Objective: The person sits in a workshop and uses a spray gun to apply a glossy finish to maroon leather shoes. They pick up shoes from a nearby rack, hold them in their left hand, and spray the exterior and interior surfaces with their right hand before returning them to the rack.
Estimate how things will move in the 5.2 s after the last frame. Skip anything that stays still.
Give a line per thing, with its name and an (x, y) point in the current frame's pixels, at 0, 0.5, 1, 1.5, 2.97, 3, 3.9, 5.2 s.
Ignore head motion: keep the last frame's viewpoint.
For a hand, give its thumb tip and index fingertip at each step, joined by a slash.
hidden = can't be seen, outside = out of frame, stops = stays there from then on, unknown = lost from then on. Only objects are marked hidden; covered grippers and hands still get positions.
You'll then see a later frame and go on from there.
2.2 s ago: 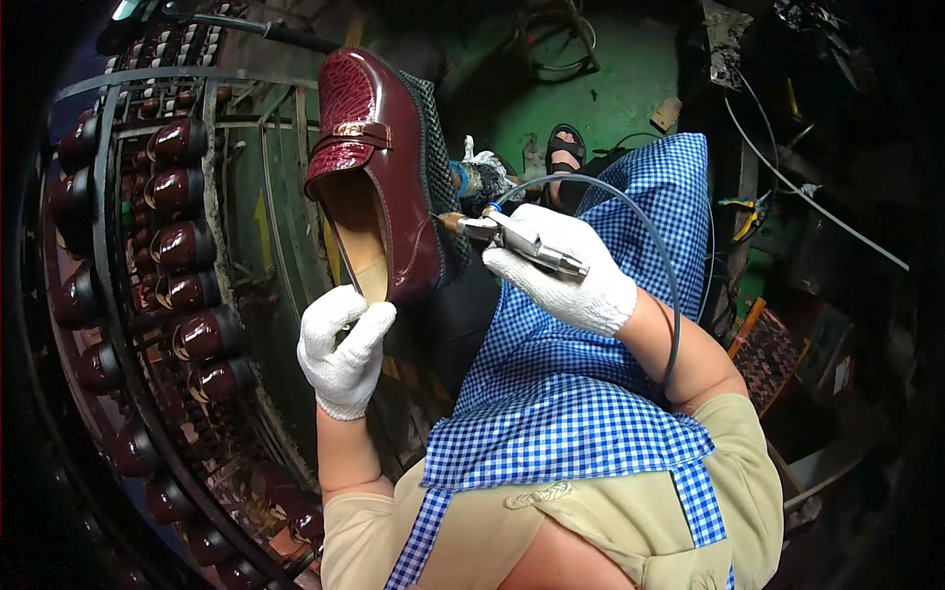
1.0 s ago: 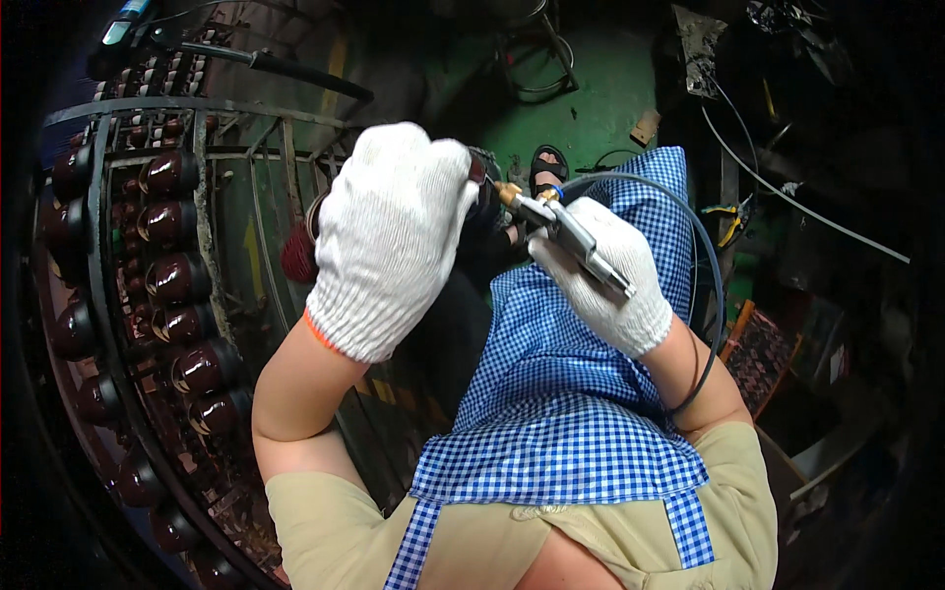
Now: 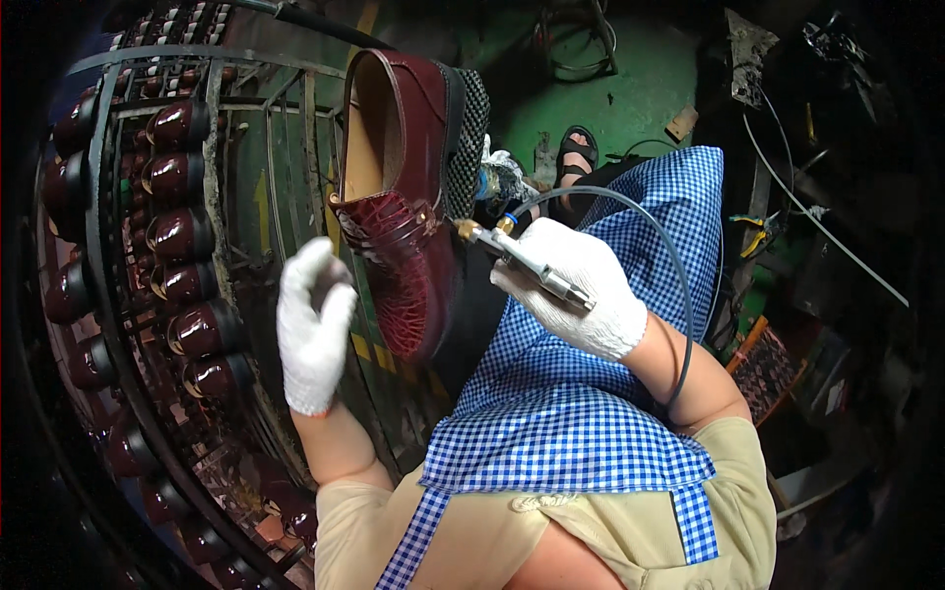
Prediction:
metal spray gun with hose: (524, 263) (578, 321) (647, 335) (671, 261) (504, 290) (506, 289) (543, 123) (553, 112)
maroon leather loafer: (396, 199) (411, 216) (446, 208) (470, 171) (403, 156) (399, 161) (320, 276) (256, 454)
maroon leather loafer: (216, 376) (216, 376) (216, 376) (216, 376) (216, 376) (216, 376) (216, 376) (258, 408)
left hand: (342, 289)/(327, 241) (428, 352)/(450, 329) (483, 313)/(538, 248) (541, 213)/(552, 122) (430, 22)/(354, 26) (424, 23)/(353, 28) (409, 401)/(403, 404) (296, 407)/(277, 411)
right hand: (498, 281)/(506, 260) (550, 343)/(560, 325) (611, 354)/(625, 339) (637, 266)/(648, 256) (486, 295)/(491, 279) (491, 290)/(496, 273) (526, 132)/(539, 112) (536, 134)/(541, 85)

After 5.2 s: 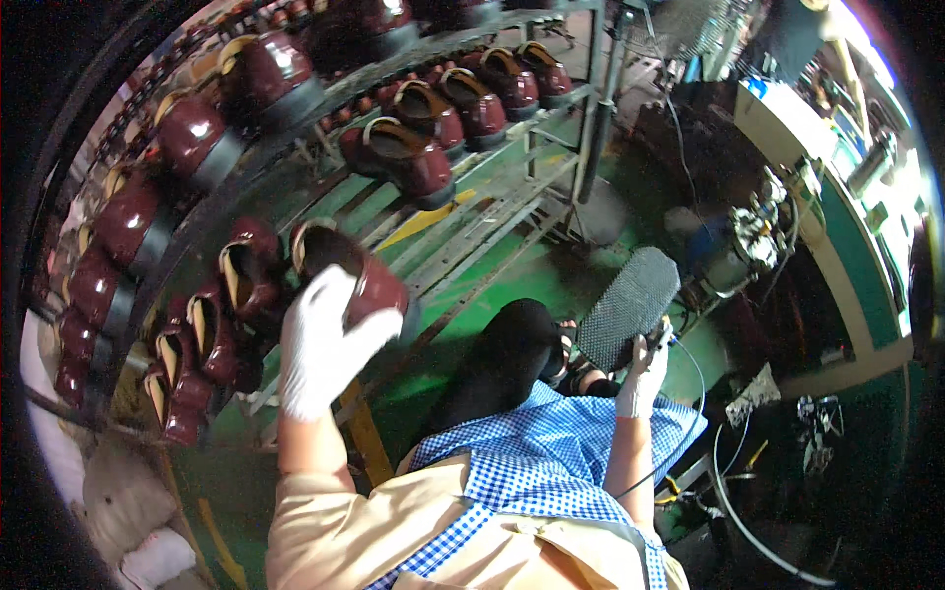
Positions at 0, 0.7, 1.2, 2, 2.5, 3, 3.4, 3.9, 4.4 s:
metal spray gun with hose: (656, 338) (645, 368) (636, 397) (627, 418) (654, 430) (668, 361) (633, 375) (627, 426) (634, 464)
maroon leather loafer: (349, 277) (632, 285) (620, 289) (628, 293) (644, 293) (614, 296) (593, 287) (606, 308) (622, 319)
black mesh swivel shoe stand: (628, 307) (628, 307) (628, 307) (629, 320) (653, 349) (643, 324) (656, 309) (647, 308) (649, 312)
left hand: (395, 321)/(359, 300) (575, 365)/(595, 339) (549, 364)/(581, 359) (572, 365)/(609, 371) (639, 355)/(690, 354) (692, 284)/(698, 252) (531, 298)/(551, 265) (538, 375)/(590, 371) (588, 384)/(642, 383)
right hand: (637, 339)/(664, 320) (628, 371)/(639, 361) (623, 395)/(623, 393) (612, 417)/(615, 416) (637, 420)/(643, 422) (655, 353)/(661, 350) (618, 368)/(628, 360) (612, 421)/(618, 421) (618, 461)/(625, 458)

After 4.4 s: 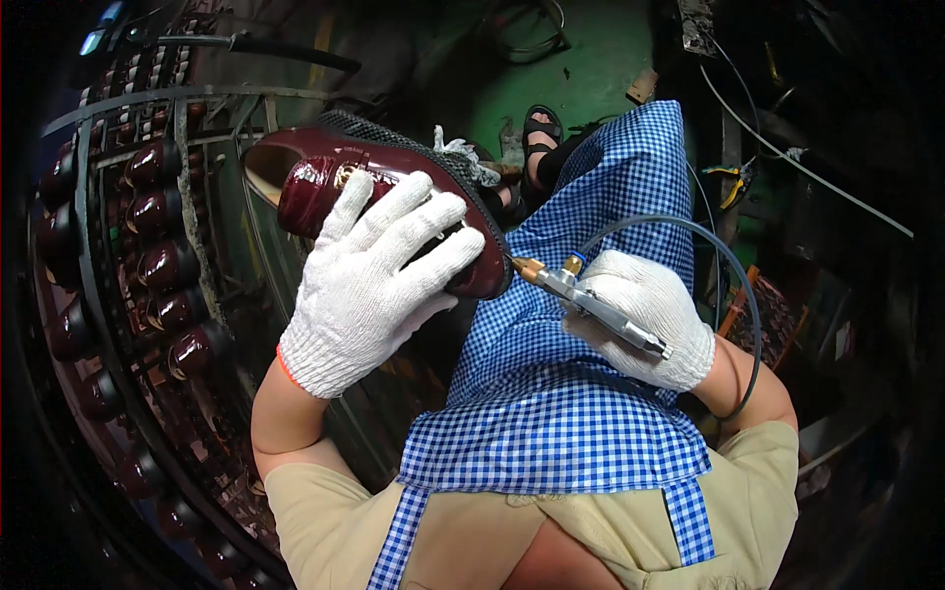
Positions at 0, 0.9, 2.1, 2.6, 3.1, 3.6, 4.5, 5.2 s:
metal spray gun with hose: (595, 305) (529, 92) (542, 85) (474, 17) (502, 128) (476, 174) (566, 152) (547, 159)
maroon leather loafer: (376, 204) (384, 141) (391, 146) (380, 154) (379, 151) (384, 130) (404, 164) (396, 179)
left hand: (429, 303)/(469, 238) (435, 46)/(382, 40) (436, 86)/(388, 38) (427, 79)/(380, 36) (422, 79)/(383, 31) (426, 91)/(398, 29) (428, 197)/(465, 135) (423, 247)/(469, 199)
right hand: (566, 327)/(575, 310) (490, 106)/(507, 105) (498, 107)/(501, 58) (429, 18)/(454, 11) (466, 138)/(477, 120) (470, 192)/(463, 179) (548, 150)/(558, 113) (533, 156)/(557, 150)

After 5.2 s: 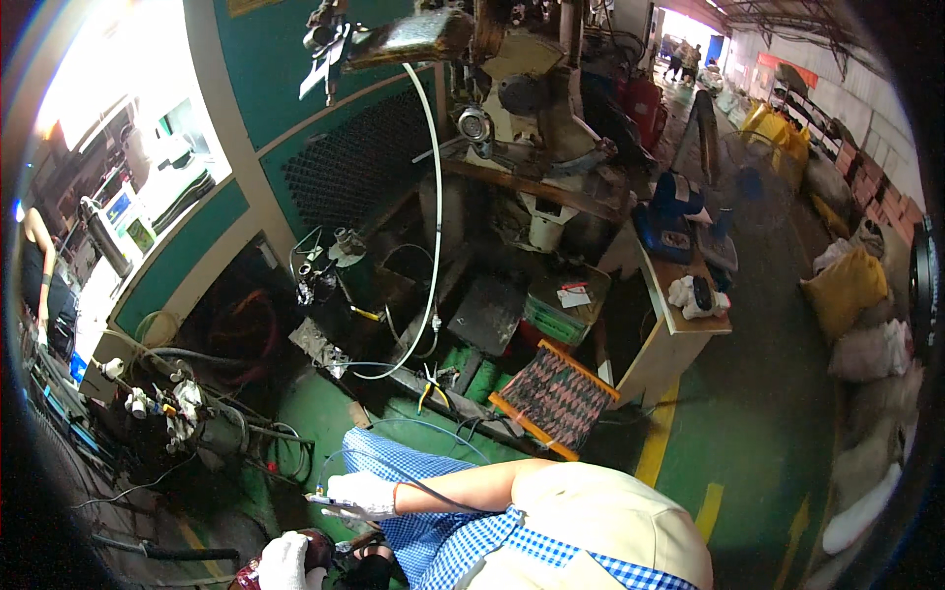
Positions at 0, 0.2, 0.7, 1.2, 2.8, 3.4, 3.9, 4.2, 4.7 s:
metal spray gun with hose: (337, 506) (336, 515) (342, 521) (347, 526) (378, 514) (370, 510) (329, 497) (293, 498) (300, 538)
maroon leather loafer: (288, 560) (286, 566) (285, 564) (295, 550) (282, 569) (279, 562) (268, 546) (267, 561) (268, 582)
left hand: (320, 573)/(304, 538) (322, 577)/(307, 542) (324, 577)/(306, 544) (322, 581)/(306, 547) (339, 584)/(320, 554) (325, 568)/(306, 536) (285, 529)/(263, 507) (252, 511)/(228, 504) (226, 517)/(206, 523)
right hand: (328, 510)/(336, 498) (330, 524)/(338, 513) (346, 557)/(345, 551) (340, 560)/(341, 555) (379, 531)/(380, 528) (367, 529)/(371, 522) (322, 511)/(322, 507) (284, 512)/(290, 513) (294, 550)/(293, 546)

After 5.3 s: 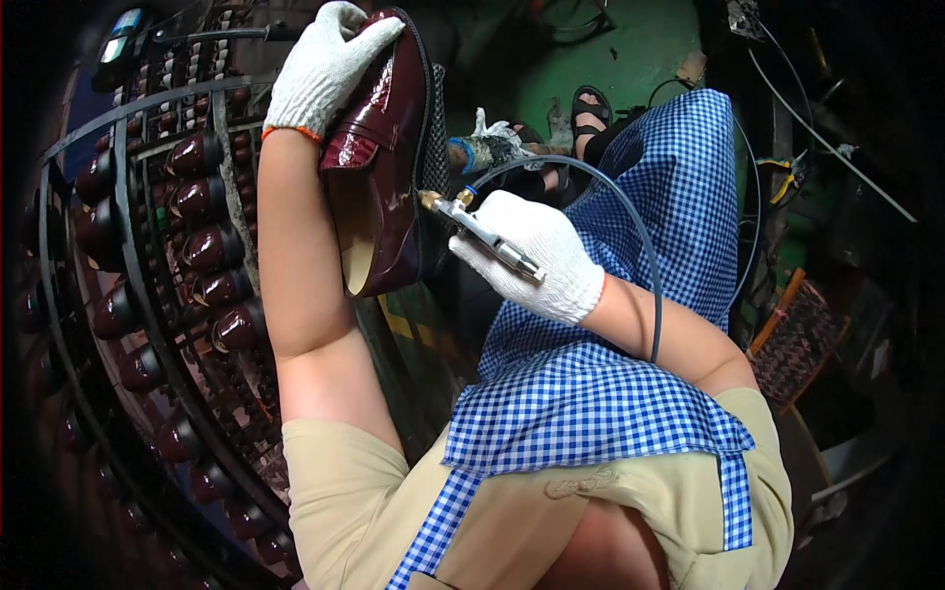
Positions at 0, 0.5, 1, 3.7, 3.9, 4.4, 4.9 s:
metal spray gun with hose: (484, 236) (520, 252) (568, 177) (498, 104) stops
maroon leather loafer: (239, 327) (239, 327) (239, 327) (406, 109) (401, 93) (425, 73) (425, 76)
black mesh swivel shoe stand: (437, 147) (511, 124) stops
left hand: (391, 25)/(352, 22) (364, 30)/(333, 29) (428, 292)/(416, 274) (450, 166)/(439, 148) (459, 167)/(436, 161) (465, 159)/(445, 145) (468, 151)/(442, 137)
right hand: (454, 249)/(469, 234) (499, 262)/(502, 244) (542, 191)/(550, 169) (486, 124)/(486, 90) (488, 126)/(485, 88) (492, 126)/(486, 84) (485, 132)/(480, 89)

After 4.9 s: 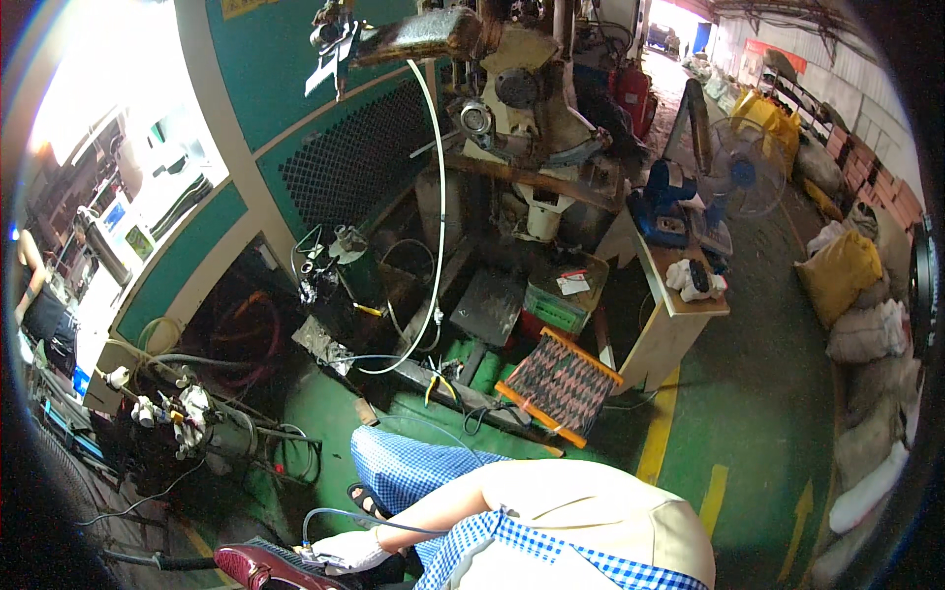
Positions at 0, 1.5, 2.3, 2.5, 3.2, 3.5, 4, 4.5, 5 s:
left hand: (330, 587)/outside (332, 589)/outside outside outside outside outside outside stops

